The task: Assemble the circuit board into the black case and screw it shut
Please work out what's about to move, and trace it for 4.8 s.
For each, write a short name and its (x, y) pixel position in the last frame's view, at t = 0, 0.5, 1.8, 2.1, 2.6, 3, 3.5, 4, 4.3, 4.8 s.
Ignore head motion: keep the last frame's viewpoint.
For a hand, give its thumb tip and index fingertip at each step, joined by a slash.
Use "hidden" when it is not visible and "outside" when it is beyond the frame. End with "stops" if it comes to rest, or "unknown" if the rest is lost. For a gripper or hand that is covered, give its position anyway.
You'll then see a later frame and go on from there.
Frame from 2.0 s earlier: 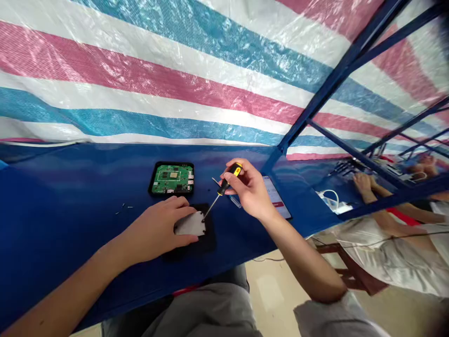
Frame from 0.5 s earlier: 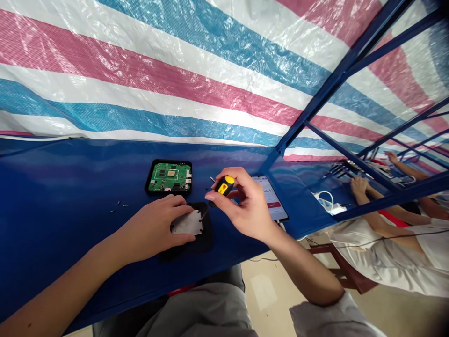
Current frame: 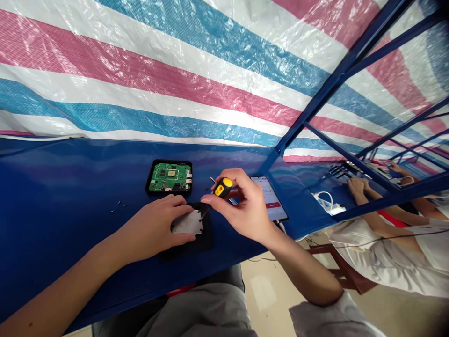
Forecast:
black and yellow screwdriver: (220, 192) (215, 194) (212, 190) (214, 190) (213, 189) (213, 190) (214, 188) (215, 190) (215, 188) (213, 185)
right hand: (203, 203)/(216, 187) (204, 205)/(211, 181) (211, 196)/(204, 169) (207, 198)/(205, 177) (216, 190)/(206, 177) (217, 192)/(207, 182) (215, 191)/(206, 172) (215, 194)/(207, 182) (213, 192)/(214, 166) (214, 188)/(208, 169)

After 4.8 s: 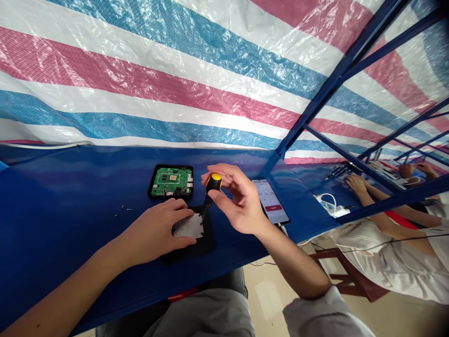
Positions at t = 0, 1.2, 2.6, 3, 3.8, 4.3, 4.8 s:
right hand: (213, 192)/(207, 173) (218, 192)/(207, 183) (214, 194)/(206, 185) (216, 193)/(205, 180) (212, 198)/(206, 186) (211, 194)/(205, 179) (214, 194)/(206, 181)

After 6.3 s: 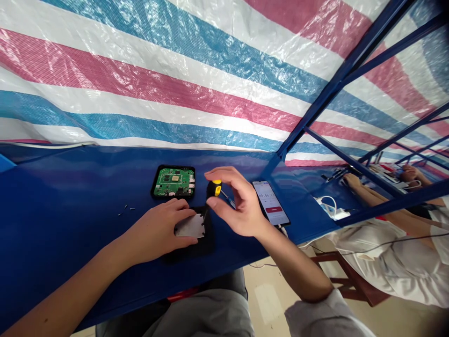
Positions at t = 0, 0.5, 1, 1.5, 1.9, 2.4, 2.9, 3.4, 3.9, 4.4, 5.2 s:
black and yellow screwdriver: (213, 192) (225, 191) (231, 195) (236, 204) (247, 202) (229, 207) (218, 214) stops
clear-handled screwdriver: (229, 199) (229, 199) (229, 199) (229, 199) (229, 199) (229, 199) (229, 199) (229, 199) (233, 200) (243, 196) (241, 227)
left hand: (197, 239)/(198, 217) (197, 238)/(197, 217) (196, 237)/(195, 215) (196, 238)/(196, 219) (195, 239)/(193, 216) (196, 236)/(196, 214) (191, 237)/(194, 218) (196, 237)/(196, 216) (192, 234)/(191, 213) (195, 231)/(190, 213) (187, 239)/(191, 213)
right hand: (210, 199)/(206, 183) (227, 186)/(229, 178) (237, 181)/(242, 179) (241, 197)/(249, 193) (240, 209)/(250, 199) (228, 216)/(238, 209) (219, 220)/(215, 213) (210, 233)/(211, 205) (229, 204)/(232, 201) (244, 201)/(241, 200) (244, 227)/(235, 225)

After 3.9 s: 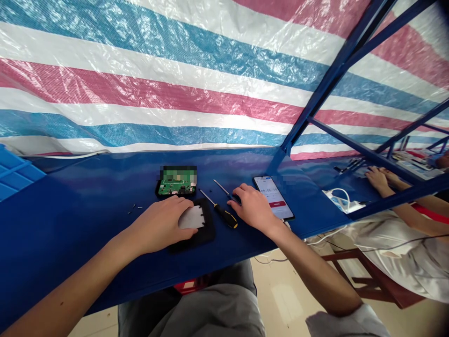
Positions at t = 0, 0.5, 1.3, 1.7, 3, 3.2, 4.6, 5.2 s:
clear-handled screwdriver: (230, 196) (238, 191) (234, 220) (233, 216) (232, 213) (231, 211) (204, 200) (205, 200)
left hand: (194, 229)/(194, 210) (197, 226)/(193, 210) (190, 233)/(194, 209) (190, 248)/(190, 202) stops
right hand: (231, 200)/(234, 197) (244, 196)/(241, 195) (244, 222)/(235, 220) (236, 215)/(234, 218) (236, 216)/(234, 220) (235, 213)/(232, 215) (207, 200)/(214, 203) (208, 201)/(213, 204)

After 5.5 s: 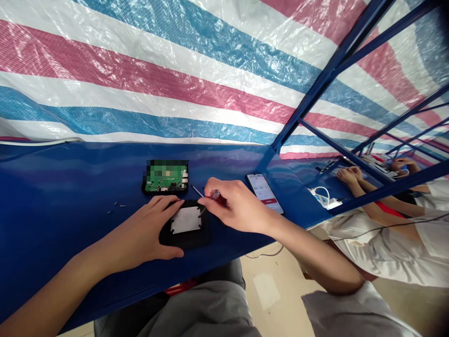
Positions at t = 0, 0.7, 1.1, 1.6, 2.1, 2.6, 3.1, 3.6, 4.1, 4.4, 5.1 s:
clear-handled screwdriver: (211, 200) (213, 202) (213, 204) (215, 208) (214, 203) (215, 202) (226, 207) (229, 214) (229, 225) (229, 229) (217, 244)
left hand: (181, 248)/(185, 201) (181, 248)/(185, 200) (182, 248)/(184, 201) (182, 249)/(183, 201) (181, 249)/(184, 200) (182, 249)/(184, 201) (182, 248)/(183, 200) (181, 248)/(183, 201) (182, 248)/(183, 201) (186, 247)/(183, 203) (192, 246)/(181, 202)
right hand: (202, 203)/(212, 204) (202, 207)/(213, 208) (205, 206)/(215, 208) (208, 213)/(216, 216) (212, 208)/(211, 207) (213, 206)/(212, 212) (225, 201)/(236, 207) (228, 211)/(238, 215) (232, 225)/(232, 232) (232, 230)/(233, 238) (220, 247)/(217, 255)

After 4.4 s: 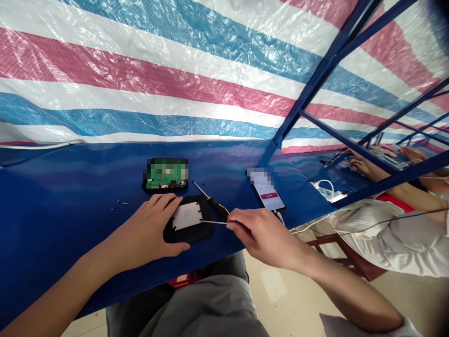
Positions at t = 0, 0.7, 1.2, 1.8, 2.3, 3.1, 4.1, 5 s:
black and yellow screwdriver: (215, 204) (215, 204) (215, 204) (215, 204) (215, 204) (215, 204) (215, 204) (224, 192)
clear-handled screwdriver: (228, 224) (217, 239) (212, 236) (213, 236) (207, 236) (207, 236) (231, 185) (222, 181)
left hand: (187, 242)/(183, 199) (193, 241)/(182, 199) (194, 241)/(183, 201) (197, 237)/(179, 199) (191, 240)/(175, 201) (190, 241)/(179, 201) (181, 243)/(178, 198) (180, 245)/(178, 197)
right hand: (231, 224)/(232, 232) (220, 241)/(218, 249) (211, 235)/(211, 245) (212, 236)/(211, 244) (207, 238)/(204, 244) (207, 236)/(202, 242) (232, 188)/(230, 191) (231, 195)/(230, 188)

